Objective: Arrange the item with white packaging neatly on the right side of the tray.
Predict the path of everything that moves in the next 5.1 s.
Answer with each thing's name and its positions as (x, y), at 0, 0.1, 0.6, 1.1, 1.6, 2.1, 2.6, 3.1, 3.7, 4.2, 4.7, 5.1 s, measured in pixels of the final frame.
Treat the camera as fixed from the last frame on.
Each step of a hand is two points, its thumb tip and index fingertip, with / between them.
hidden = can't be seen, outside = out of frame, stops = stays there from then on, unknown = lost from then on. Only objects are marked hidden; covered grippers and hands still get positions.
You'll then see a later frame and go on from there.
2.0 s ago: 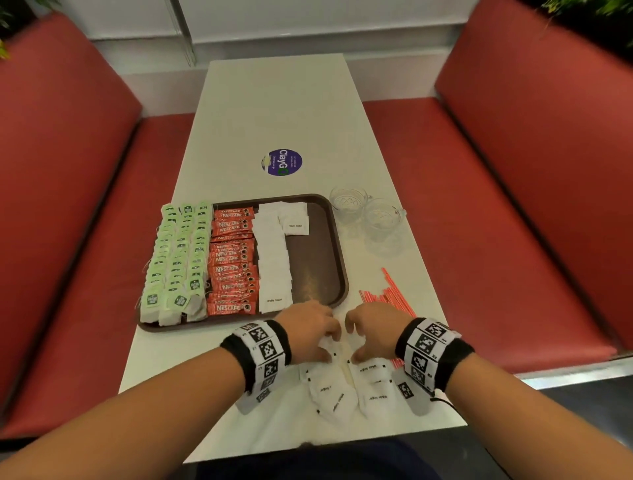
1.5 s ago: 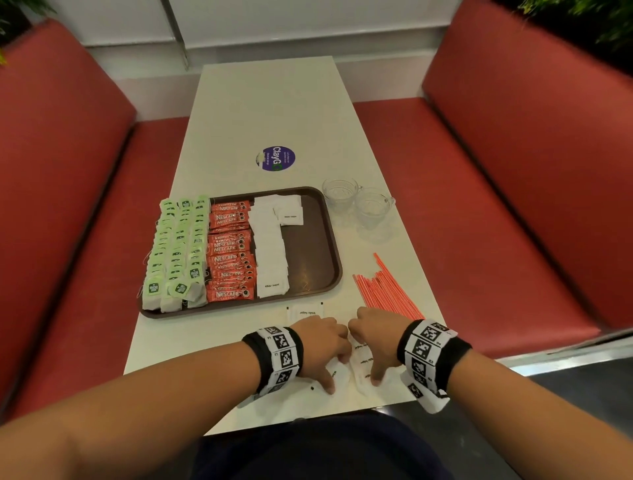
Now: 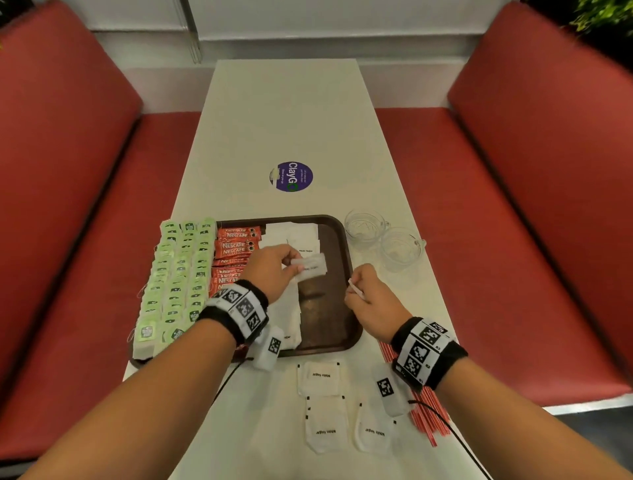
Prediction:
white sugar packet: (356, 289) (352, 286) (358, 283) (345, 287) (331, 268) (308, 258) (313, 259) (308, 262) (308, 262) (308, 262) (308, 262) hidden
white sugar packet: (319, 377) (319, 377) (319, 377) (319, 377) (319, 377) (319, 377) (319, 377) (319, 377) (330, 384) (322, 319) (321, 287) (310, 265)
white sugar packet: (375, 432) (375, 432) (375, 432) (375, 432) (375, 432) (375, 432) (375, 432) (375, 432) (364, 418) (359, 328) (345, 291) (353, 285)
left hand: (301, 264)/(300, 262) (297, 256)/(296, 251) (306, 240)/(299, 234) (322, 237)/(306, 236) (324, 262)/(327, 259) (305, 254)/(297, 251) (313, 266)/(311, 255) (336, 376)/(343, 359) (326, 388)/(334, 370) (318, 319)/(325, 312) (316, 284)/(317, 283) (307, 265)/(301, 258)
right hand: (348, 294)/(349, 287) (349, 289)/(352, 291) (351, 282)/(352, 288) (347, 283)/(347, 280) (342, 267)/(349, 270) (351, 297)/(357, 282) (351, 301)/(359, 281) (358, 380)/(364, 355) (371, 425)/(365, 397) (354, 331)/(356, 330) (333, 294)/(330, 288) (348, 288)/(352, 287)

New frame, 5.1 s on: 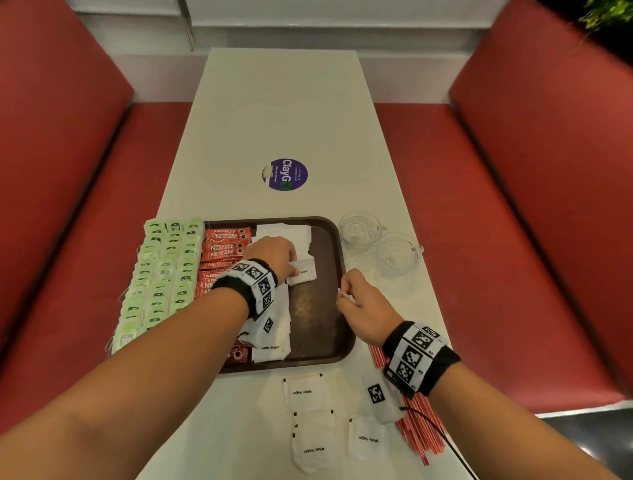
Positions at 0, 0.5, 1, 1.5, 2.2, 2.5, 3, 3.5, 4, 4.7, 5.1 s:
white sugar packet: (345, 294) (351, 289) (340, 287) (323, 266) (304, 278) (302, 283) (302, 283) (302, 283) (302, 283) hidden hidden
white sugar packet: (314, 446) (314, 446) (314, 446) (314, 446) (314, 446) (314, 446) (330, 431) (327, 354) (320, 331) (306, 283) (311, 289)
white sugar packet: (367, 438) (367, 438) (367, 438) (367, 438) (367, 438) (367, 438) (356, 415) (360, 358) (348, 328) (355, 311) (346, 308)
left hand: (299, 270)/(292, 262) (322, 262)/(304, 243) (337, 243)/(326, 251) (311, 259)/(312, 260) (302, 270)/(297, 262) (337, 379)/(333, 366) (329, 448)/(338, 420) (329, 355)/(337, 345) (322, 335)/(323, 332) (302, 283)/(297, 265) (311, 283)/(318, 278)
right hand: (340, 297)/(345, 296) (345, 288)/(348, 293) (345, 278)/(348, 278) (341, 290)/(345, 283) (349, 404)/(355, 370) (355, 434)/(360, 392) (359, 421)/(356, 397) (346, 369)/(341, 351) (337, 331)/(331, 327) (350, 312)/(354, 316) (349, 304)/(352, 305)

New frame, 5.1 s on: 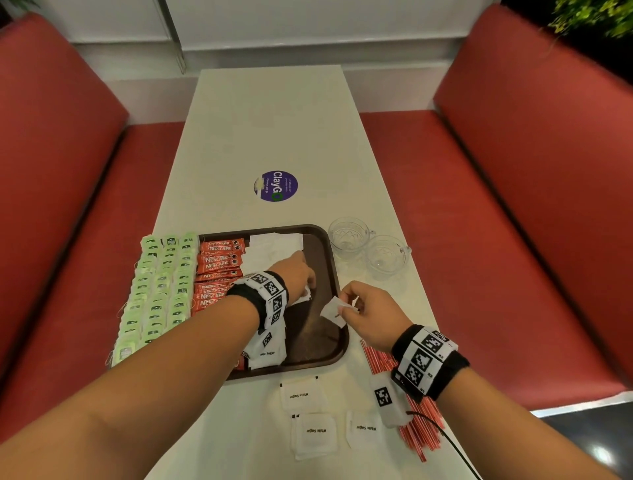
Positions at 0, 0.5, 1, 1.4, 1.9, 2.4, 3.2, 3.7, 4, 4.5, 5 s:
white sugar packet: (336, 311) (333, 299) (298, 298) (307, 302) (300, 303) (293, 303) (293, 303) hidden hidden hidden hidden
white sugar packet: (316, 432) (316, 432) (316, 432) (316, 432) (316, 432) (320, 428) (309, 345) (296, 306) (298, 307) (295, 312) hidden
white sugar packet: (364, 430) (364, 430) (364, 430) (364, 430) (364, 430) (357, 419) (341, 337) (336, 307) (332, 301) (316, 292) (301, 316)
left hand: (304, 289)/(311, 284) (333, 295)/(332, 291) (294, 296)/(287, 286) (305, 306)/(312, 291) (335, 334)/(335, 321) (317, 442)/(325, 406) (318, 349)/(309, 344) (296, 298)/(292, 299) (299, 301)/(285, 300) (306, 294)/(303, 292) (296, 300)/(292, 295)
right hand: (340, 307)/(343, 307) (341, 296)/(342, 294) (339, 320)/(342, 296) (340, 323)/(341, 296) (346, 378)/(346, 348) (358, 444)/(347, 399) (323, 347)/(323, 334) (331, 309)/(335, 309) (329, 304)/(334, 308) (317, 288)/(320, 288) (320, 305)/(318, 301)

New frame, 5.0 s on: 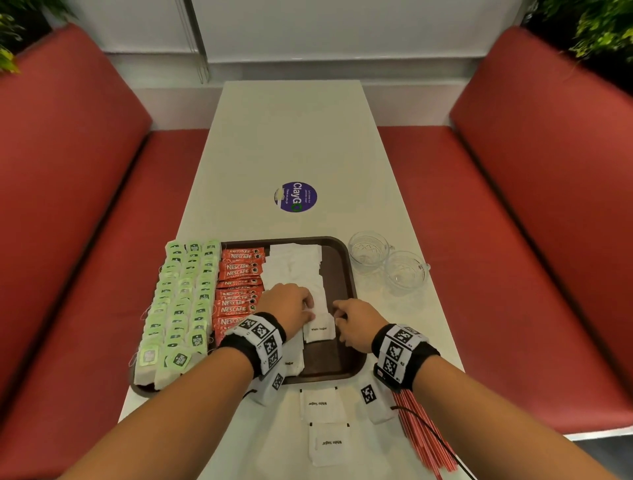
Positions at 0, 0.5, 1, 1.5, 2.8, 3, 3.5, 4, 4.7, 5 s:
white sugar packet: (319, 405) (319, 405) (319, 405) (318, 406) (320, 340) (323, 343) (319, 339) hidden hidden hidden
white sugar packet: (329, 443) (329, 443) (329, 443) (332, 417) (350, 333) (341, 337) (333, 322) (317, 341) (325, 349) (318, 347)
left hand: (315, 312)/(311, 306) (315, 337)/(310, 324) (322, 388)/(320, 380) (325, 419)/(315, 390) (320, 337)/(315, 320) (322, 348)/(318, 336) (328, 342)/(321, 323) (306, 336)/(302, 333) (326, 357)/(328, 342) (322, 393)/(337, 383)
right hand: (339, 317)/(335, 313) (329, 323)/(327, 322) (330, 370)/(330, 358) (338, 446)/(339, 412) (356, 337)/(352, 337) (346, 339)/(345, 341) (339, 324)/(332, 321) (338, 344)/(338, 322) (332, 428)/(336, 397) (347, 426)/(342, 401)

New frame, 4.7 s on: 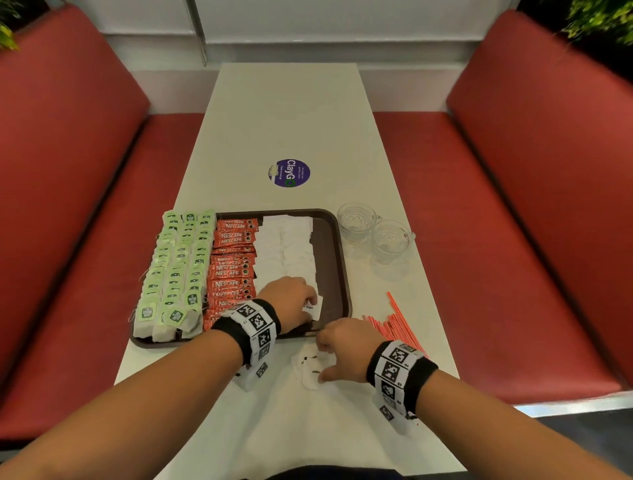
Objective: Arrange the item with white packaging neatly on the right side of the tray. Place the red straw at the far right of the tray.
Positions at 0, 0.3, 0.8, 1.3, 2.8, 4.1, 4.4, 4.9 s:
white sugar packet: (303, 363) (310, 356) (313, 354) hidden (312, 316) hidden hidden hidden
white sugar packet: (314, 372) (325, 371) (352, 348) (340, 337) (331, 307) (310, 311) stops
left hand: (313, 314)/(316, 302) (308, 345)/(322, 337) (302, 371)/(322, 350) (307, 358)/(310, 359) (307, 315)/(304, 306) (304, 311)/(303, 300) (302, 310)/(295, 307) (321, 300)/(313, 292)
right hand: (316, 376)/(322, 350) (332, 375)/(327, 354) (353, 356)/(349, 351) (348, 341)/(343, 336) (330, 310)/(319, 302) (320, 295)/(318, 296) (325, 298)/(318, 299) (345, 292)/(336, 288)

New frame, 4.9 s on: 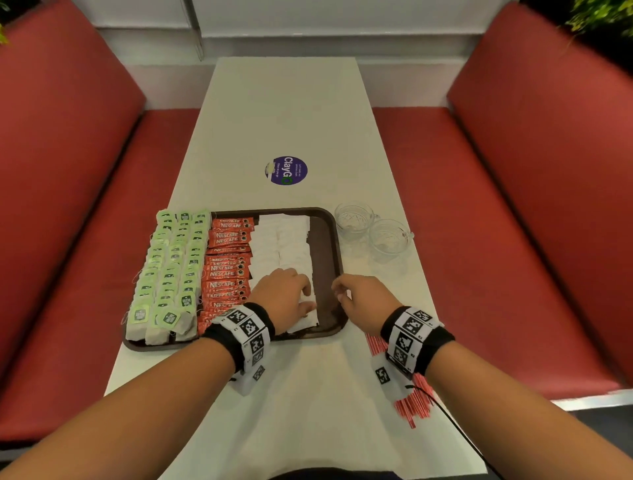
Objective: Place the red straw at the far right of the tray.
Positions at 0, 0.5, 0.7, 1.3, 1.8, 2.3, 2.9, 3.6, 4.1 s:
white sugar packet: (306, 317) (277, 315) (266, 314) (266, 314) (266, 314) (266, 314) hidden hidden hidden
bunch of red straws: (411, 396) (411, 396) (411, 396) (498, 419) (471, 427) (455, 414) (483, 414) (415, 352) (390, 319)
left hand: (317, 302)/(309, 293) (403, 315)/(400, 310) (415, 333)/(405, 330) (395, 361)/(398, 343) (382, 362)/(377, 347) (374, 358)/(373, 347) (385, 336)/(370, 324) (368, 299)/(355, 278) (365, 291)/(341, 268)
right hand: (342, 294)/(333, 289) (413, 349)/(425, 331) (410, 385)/(427, 351) (408, 374)/(418, 358) (397, 367)/(401, 360) (398, 359)/(398, 359) (394, 334)/(395, 337) (359, 270)/(373, 303) (354, 267)/(352, 279)

